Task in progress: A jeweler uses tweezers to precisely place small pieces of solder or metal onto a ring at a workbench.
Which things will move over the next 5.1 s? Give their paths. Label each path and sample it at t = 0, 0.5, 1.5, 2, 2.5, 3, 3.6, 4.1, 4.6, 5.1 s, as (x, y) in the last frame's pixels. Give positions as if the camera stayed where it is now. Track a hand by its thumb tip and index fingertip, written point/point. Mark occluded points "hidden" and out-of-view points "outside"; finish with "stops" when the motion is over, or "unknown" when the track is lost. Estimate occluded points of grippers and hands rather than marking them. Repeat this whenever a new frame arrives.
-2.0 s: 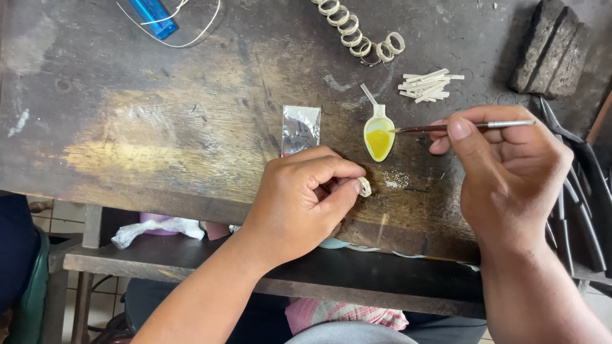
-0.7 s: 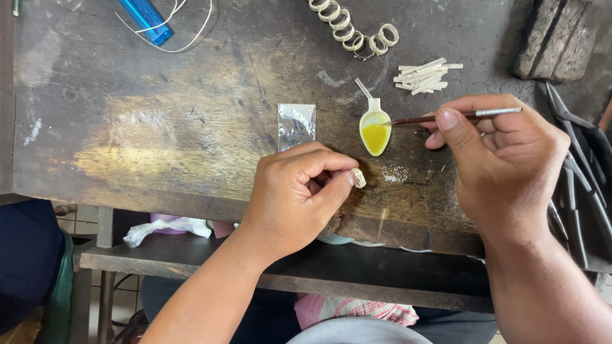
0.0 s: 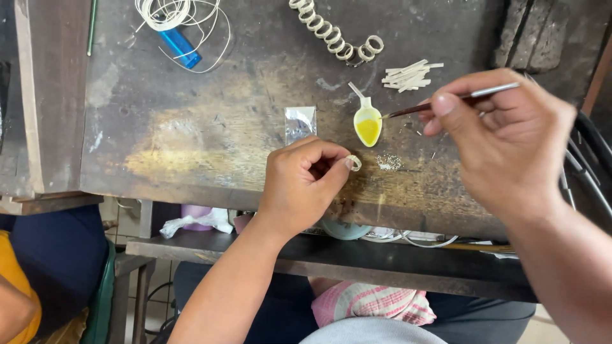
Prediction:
thin brown and silver paintbrush: (449, 101) (423, 101) (445, 104) (435, 157) (418, 166) (414, 167) (416, 167) (416, 168) (434, 118) (420, 118)
left hand: (350, 160)/(350, 165) (346, 160)/(349, 166) (347, 162)/(346, 168) (345, 162)/(343, 173) (342, 160)/(335, 172) (343, 159)/(334, 172) (342, 160)/(333, 172) (343, 159)/(334, 172) (350, 163)/(353, 162) (348, 164)/(353, 157)
right hand: (433, 96)/(440, 95) (411, 95)/(413, 97) (436, 99)/(438, 98) (431, 158)/(425, 152) (411, 169)/(409, 159) (407, 169)/(406, 160) (409, 169)/(410, 162) (408, 169)/(409, 164) (423, 111)/(429, 112) (412, 112)/(415, 111)

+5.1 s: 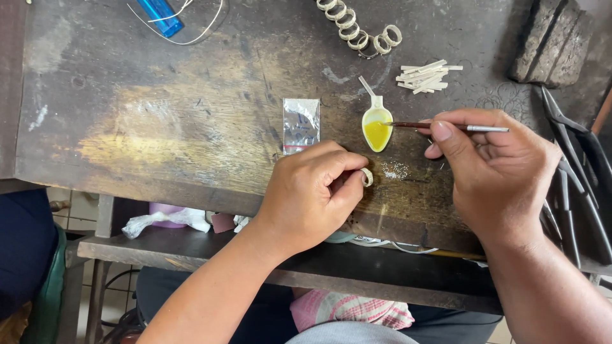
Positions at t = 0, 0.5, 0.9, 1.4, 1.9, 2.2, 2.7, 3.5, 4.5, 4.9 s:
small silver ring: (366, 178) (364, 168) (364, 166) (364, 166) (364, 167) (364, 167) (364, 166) (370, 169) (388, 188) (387, 181)
thin brown and silver paintbrush: (445, 126) (475, 150) (447, 178) (439, 178) (446, 181) (441, 180) (439, 181) (484, 167) (473, 158) (471, 159)
left hand: (360, 171)/(366, 164) (356, 166)/(351, 176) (352, 167)/(343, 182) (353, 166)/(342, 181) (352, 166)/(344, 180) (352, 165)/(345, 179) (351, 166)/(343, 180) (368, 165)/(372, 157) (385, 181)/(394, 180) (383, 175)/(392, 174)
right hand: (437, 119)/(440, 118) (467, 140)/(466, 142) (439, 177)/(438, 168) (430, 173)/(432, 171) (437, 177)/(438, 170) (431, 178)/(436, 172) (427, 179)/(434, 175) (482, 160)/(473, 163) (459, 157)/(463, 151) (462, 156)/(463, 153)

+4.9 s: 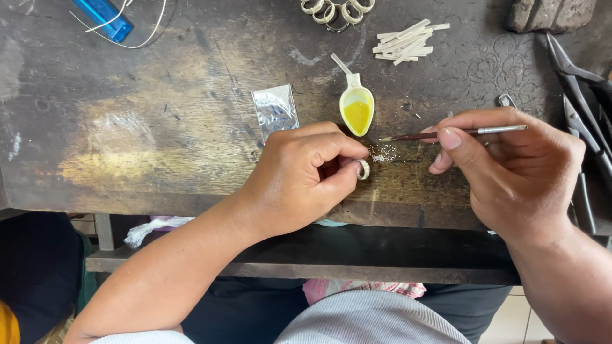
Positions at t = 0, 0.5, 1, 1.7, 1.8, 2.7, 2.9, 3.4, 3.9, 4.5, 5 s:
thin brown and silver paintbrush: (453, 134) (465, 138) (449, 148) (448, 147) (450, 147) (449, 149) stops
right hand: (443, 131)/(445, 127) (457, 131)/(456, 137) (446, 148)/(438, 143) (444, 148)/(438, 144) (449, 147)/(442, 141) (444, 148)/(439, 145) (443, 150)/(437, 144) (451, 148)/(446, 152) (446, 147)/(445, 154) (445, 148)/(441, 152) (445, 147)/(443, 160)

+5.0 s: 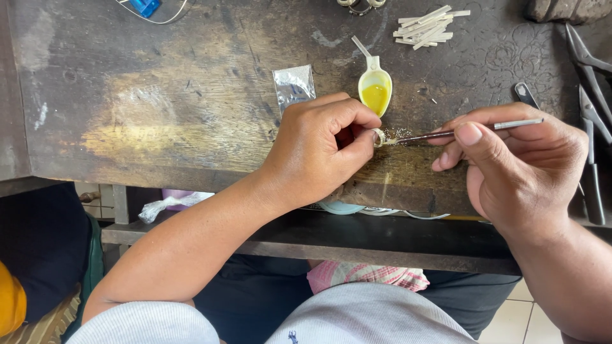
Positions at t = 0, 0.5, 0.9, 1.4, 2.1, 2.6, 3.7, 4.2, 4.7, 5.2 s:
thin brown and silver paintbrush: (464, 131) (464, 132) (463, 133) (463, 132) (464, 131) (464, 133) (465, 132) (464, 133) (468, 133) (495, 117)
left hand: (371, 131)/(377, 133) (371, 131)/(377, 133) (371, 133)/(374, 136) (370, 132)/(376, 134) (370, 132)/(376, 134) (370, 132)/(376, 134) (369, 131)/(375, 133) (370, 131)/(376, 133) (370, 130)/(376, 131) (376, 131)/(384, 122)
right hand: (461, 125)/(457, 139) (461, 125)/(456, 128) (460, 127)/(454, 130) (461, 125)/(455, 128) (460, 124)/(456, 127) (463, 124)/(457, 130) (463, 123)/(457, 129) (464, 125)/(456, 133) (464, 124)/(461, 130) (488, 103)/(486, 114)

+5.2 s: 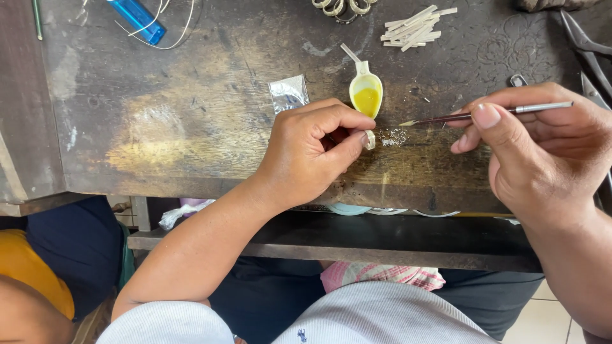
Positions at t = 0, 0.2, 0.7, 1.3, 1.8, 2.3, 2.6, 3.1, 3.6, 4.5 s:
thin brown and silver paintbrush: (486, 115) (484, 114) (477, 112) (472, 113) (472, 122) (453, 129) (451, 130) stops
left hand: (367, 135)/(374, 127) (366, 134)/(373, 125) (368, 137)/(376, 131) (365, 138)/(375, 134) (366, 135)/(373, 129) (359, 134)/(368, 137) stops
right hand: (476, 102)/(477, 111) (476, 101)/(476, 113) (465, 98)/(468, 112) (456, 104)/(462, 112) (469, 111)/(481, 152) (449, 128)/(444, 125) (445, 129)/(439, 124) (444, 130)/(441, 125) (448, 130)/(445, 125) (443, 130)/(442, 129)

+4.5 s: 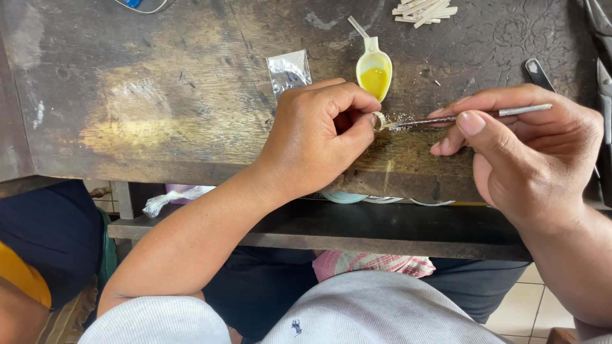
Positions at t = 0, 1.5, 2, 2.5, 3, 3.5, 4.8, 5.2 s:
small silver ring: (379, 121) (380, 121) (380, 120) (384, 138) (382, 152) (381, 149) (387, 118) (387, 118)
thin brown and silver paintbrush: (468, 117) (489, 108) (491, 106) (500, 92) (448, 27) (437, 24) (489, 110) (485, 113)
left hand: (366, 115)/(377, 119) (375, 114)/(384, 108) (374, 114)/(380, 113) (380, 134)/(383, 132) (374, 144)/(375, 152) (373, 140)/(374, 148) (377, 115)/(371, 126) (377, 115)/(369, 126)
right hand: (461, 112)/(457, 111) (485, 101)/(483, 105) (489, 99)/(484, 106) (499, 78)/(493, 86) (442, 9)/(435, 29) (426, 6)/(427, 25) (490, 102)/(476, 105) (484, 107)/(470, 107)

